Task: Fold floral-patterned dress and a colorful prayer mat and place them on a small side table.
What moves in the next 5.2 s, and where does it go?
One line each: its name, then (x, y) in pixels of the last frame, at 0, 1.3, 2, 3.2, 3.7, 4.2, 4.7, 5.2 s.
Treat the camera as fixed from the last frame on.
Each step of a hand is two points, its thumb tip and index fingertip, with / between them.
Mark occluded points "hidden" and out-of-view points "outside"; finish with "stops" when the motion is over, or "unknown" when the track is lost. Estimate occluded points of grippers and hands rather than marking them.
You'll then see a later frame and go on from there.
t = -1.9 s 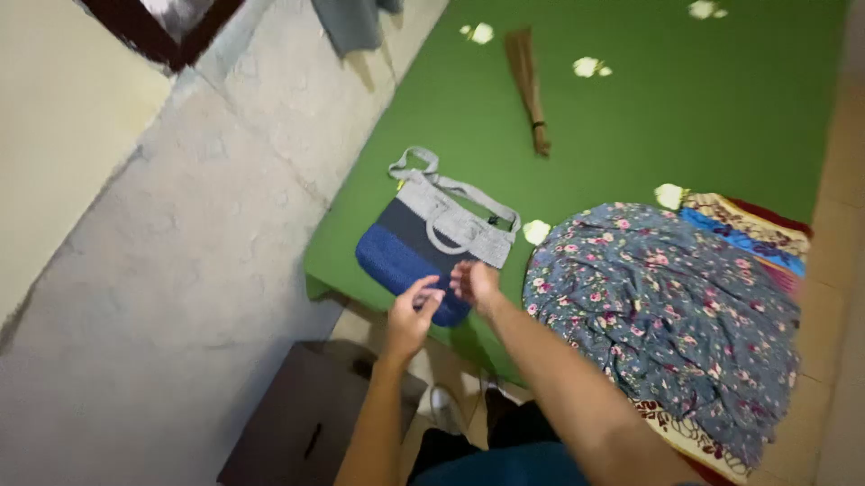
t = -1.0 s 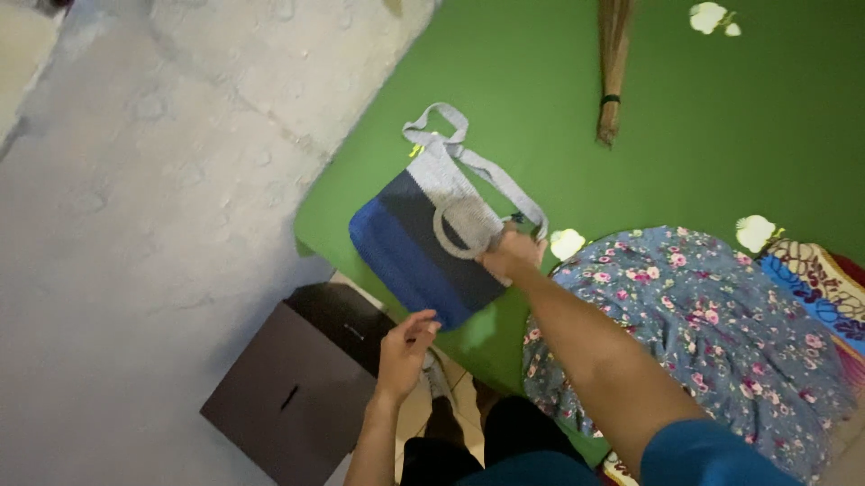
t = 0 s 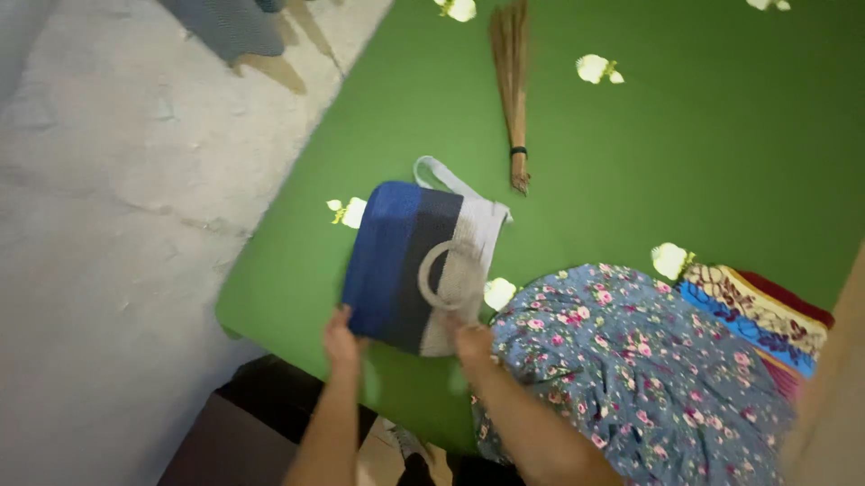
blue floral dress: (635, 375) (629, 380) (658, 412) (515, 343) (467, 325) (466, 339) (572, 272) (519, 321)
left hand: (347, 312)/(343, 312) (554, 347)/(558, 293) outside (515, 378)/(524, 377) (482, 349)/(497, 339) (466, 355)/(479, 342) (398, 423)/(432, 361) (403, 373)/(414, 362)
right hand: (450, 312)/(459, 325) (574, 327)/(585, 311) (693, 448)/outside outside/(699, 426) (607, 382)/(591, 365) (608, 380)/(580, 376) outside (704, 413)/(700, 404)

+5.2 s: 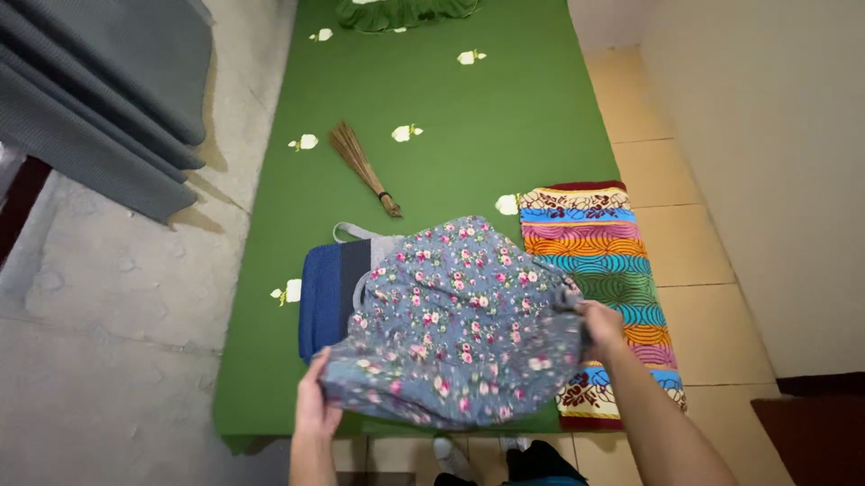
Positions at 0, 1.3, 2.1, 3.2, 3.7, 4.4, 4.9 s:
blue floral dress: (457, 327) (438, 302) (470, 311) (457, 308) (457, 310) (457, 297) (459, 308)
left hand: (319, 352)/(331, 347) (267, 314)/(291, 302) (330, 376)/(344, 386) (304, 372)/(311, 367) (302, 365)/(318, 360) (264, 363)/(267, 349) (291, 325)/(299, 308)
right hand: (578, 306)/(575, 302) (549, 197)/(541, 204) (619, 289)/(611, 294) (616, 259)/(621, 266) (490, 286)/(512, 268) (636, 292)/(646, 275) (493, 322)/(495, 344)

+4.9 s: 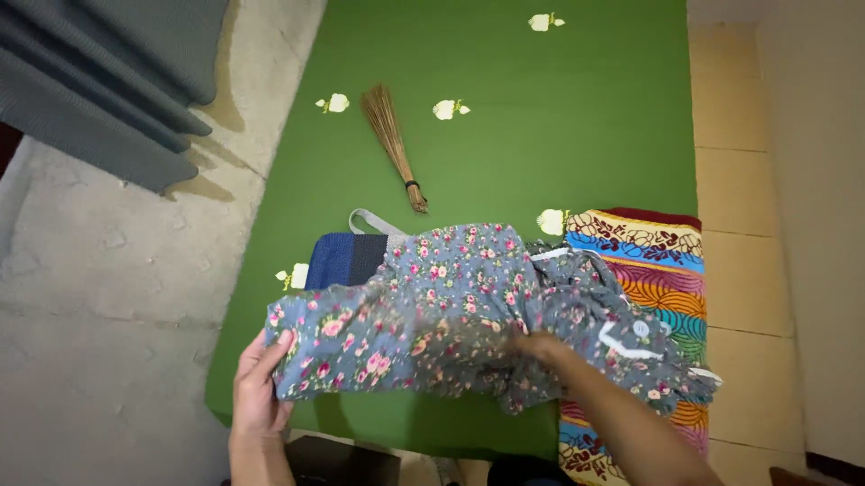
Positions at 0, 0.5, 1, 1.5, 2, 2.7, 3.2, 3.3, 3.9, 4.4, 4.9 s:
blue floral dress: (473, 319) (409, 323) (476, 320) (490, 243) (515, 127) (485, 278) (491, 265) (500, 266) (485, 277) (479, 274) (499, 258)
left hand: (286, 334)/(297, 312) (65, 394)/(112, 341) (348, 291)/(362, 300) (299, 223)/(313, 226) (56, 38)/(116, 35) (235, 247)/(256, 244) (249, 291)/(217, 253) (253, 307)/(236, 264) (177, 302)/(167, 302) (445, 152)/(441, 138) (474, 237)/(442, 195)
right hand: (507, 328)/(505, 350) (562, 176)/(558, 177) (570, 229)/(566, 229) (677, 67)/(679, 52) outside (726, 219)/(723, 207) (770, 260)/(751, 243) (804, 255)/(790, 235) outside/(852, 203) (454, 157)/(446, 118) (511, 137)/(507, 160)

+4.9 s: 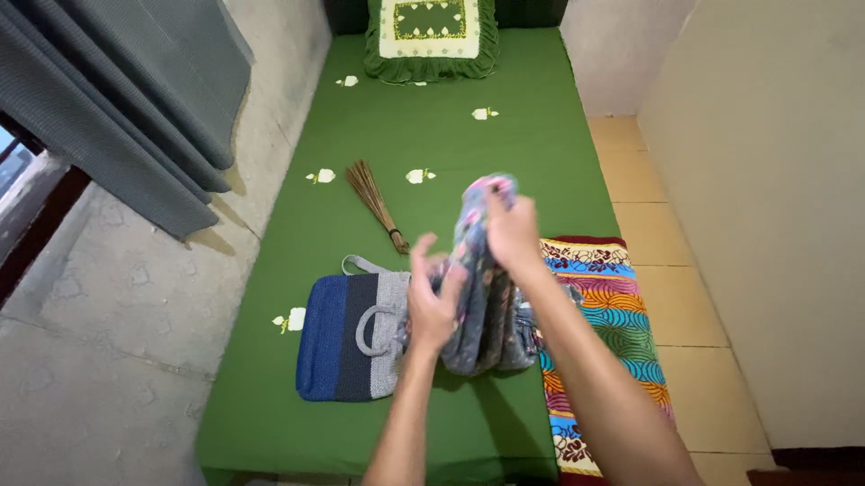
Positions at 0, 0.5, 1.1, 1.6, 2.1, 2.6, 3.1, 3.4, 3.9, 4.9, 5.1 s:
blue floral dress: (480, 286) (499, 248) (494, 283) (508, 315) (505, 314) (492, 341) (475, 330) (489, 326) (494, 337) (496, 223) (500, 178)
left hand: (459, 265)/(431, 236) (388, 216)/(392, 219) (438, 193)/(438, 195) (436, 311)/(436, 305) (465, 327)/(482, 338) (440, 313)/(462, 318) (438, 306)/(461, 307) (433, 313)/(457, 309) (446, 300)/(452, 309) (392, 176)/(431, 167) (375, 158)/(411, 136)
right hand: (480, 195)/(479, 213) (618, 137)/(596, 150) (519, 280)/(506, 253) (546, 300)/(527, 264) (500, 267)/(474, 236) (524, 275)/(496, 297) (516, 337)/(503, 311) (524, 287)/(521, 275) (492, 318)/(499, 295) (542, 160)/(534, 149) (573, 126)/(562, 108)

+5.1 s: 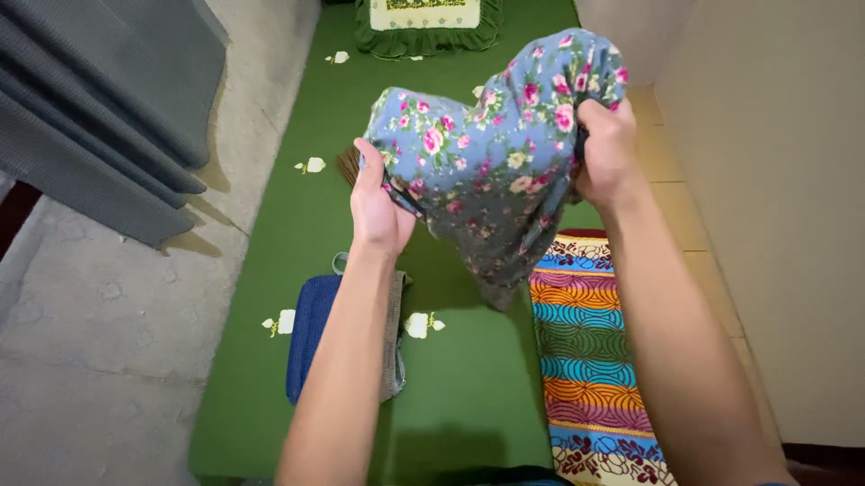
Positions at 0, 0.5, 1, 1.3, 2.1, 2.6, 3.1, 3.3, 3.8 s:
blue floral dress: (495, 162) (475, 327) (468, 328) (472, 253) (465, 329) (466, 346) (467, 339) (472, 331) (490, 293)
left hand: (359, 141)/(399, 116) (427, 316)/(442, 318) (407, 318)/(430, 317) (382, 239)/(402, 231) (406, 352)/(388, 349) (425, 327)/(409, 326) (427, 321)/(431, 330) (432, 312)/(443, 318) (436, 336)/(428, 313)
right hand: (575, 103)/(563, 83) (527, 328)/(518, 326) (521, 310)/(508, 304) (534, 224)/(523, 210) (531, 351)/(546, 344) (497, 328)/(525, 313) (490, 322)/(492, 325) (499, 314)/(497, 318) (551, 327)/(549, 310)

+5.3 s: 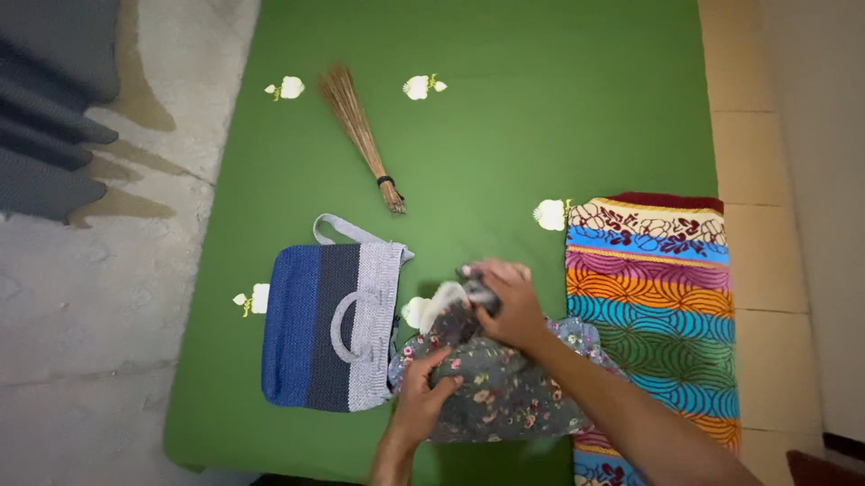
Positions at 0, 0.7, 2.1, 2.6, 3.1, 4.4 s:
blue floral dress: (497, 378) (500, 382) (506, 389) (504, 384) (516, 385) (482, 363)
left hand: (460, 383)/(462, 359) (464, 334)/(467, 319) (438, 337)/(444, 328) (442, 327)/(434, 327) (445, 355)/(437, 359) (420, 331)/(428, 345)
right hand: (478, 307)/(473, 278) (524, 379)/(524, 375) (525, 346)/(535, 341) (539, 316)/(545, 313) (589, 355)/(589, 348) (547, 319)/(539, 340)

